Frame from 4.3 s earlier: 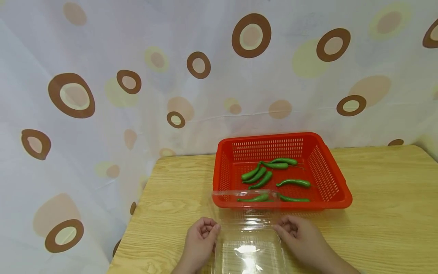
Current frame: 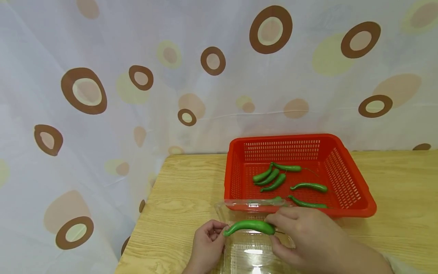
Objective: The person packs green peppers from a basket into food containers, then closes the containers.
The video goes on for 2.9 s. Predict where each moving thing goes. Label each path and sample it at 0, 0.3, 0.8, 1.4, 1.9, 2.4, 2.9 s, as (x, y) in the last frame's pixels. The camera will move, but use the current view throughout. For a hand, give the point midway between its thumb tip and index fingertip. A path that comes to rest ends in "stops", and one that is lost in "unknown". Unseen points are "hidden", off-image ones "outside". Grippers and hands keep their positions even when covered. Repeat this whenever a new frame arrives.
green pepper: (250, 225) (251, 249) (253, 257) (249, 250) (251, 247) stops
right hand: (268, 224) (272, 251) (278, 259) (275, 256) (273, 252) (273, 193) (278, 141)

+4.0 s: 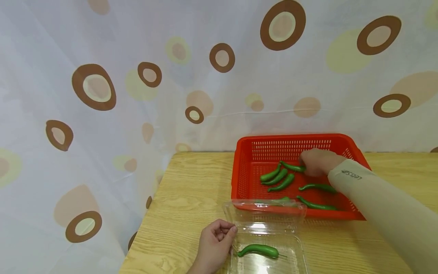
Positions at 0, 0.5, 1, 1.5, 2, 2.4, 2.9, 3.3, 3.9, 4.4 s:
green pepper: (294, 167) (296, 148) (276, 161) (261, 225) (258, 265) (258, 268) (257, 268) (257, 268) (261, 268) (261, 268)
right hand: (306, 172) (305, 154) (290, 165) (274, 226) (275, 265) (276, 265) (276, 267) (276, 266) (270, 219) (269, 157)

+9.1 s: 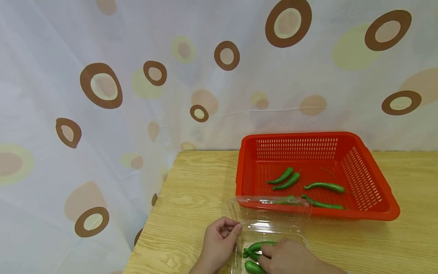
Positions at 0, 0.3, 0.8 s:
right hand: (267, 264) (264, 266) (273, 151)

